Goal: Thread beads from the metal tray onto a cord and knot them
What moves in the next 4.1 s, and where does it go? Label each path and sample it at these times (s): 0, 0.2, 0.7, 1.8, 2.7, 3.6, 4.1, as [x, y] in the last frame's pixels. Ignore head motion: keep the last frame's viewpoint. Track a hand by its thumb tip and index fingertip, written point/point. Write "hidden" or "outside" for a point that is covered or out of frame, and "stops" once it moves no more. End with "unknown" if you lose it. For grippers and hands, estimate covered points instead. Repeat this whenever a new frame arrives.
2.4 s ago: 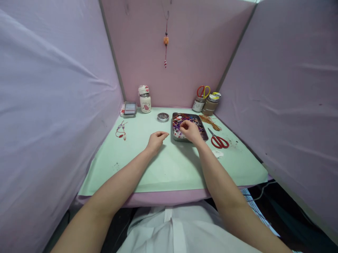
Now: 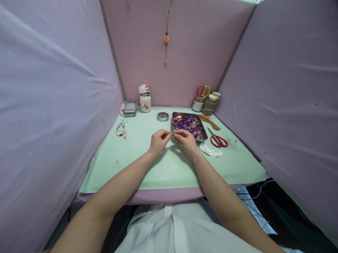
right hand: [174, 134]/[175, 133] [174, 135]/[174, 133] [174, 134]/[174, 133] [175, 135]/[173, 137] [182, 130]/[180, 131] [181, 131]/[180, 131] [175, 133]/[176, 132]

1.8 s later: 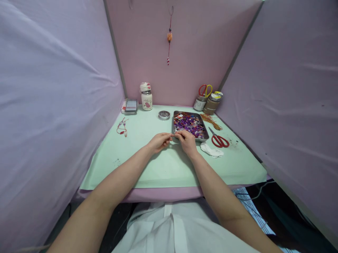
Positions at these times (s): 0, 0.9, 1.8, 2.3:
right hand: [177, 133]/[175, 136] [183, 129]/[181, 130] [182, 130]/[181, 130] [177, 132]/[177, 131]

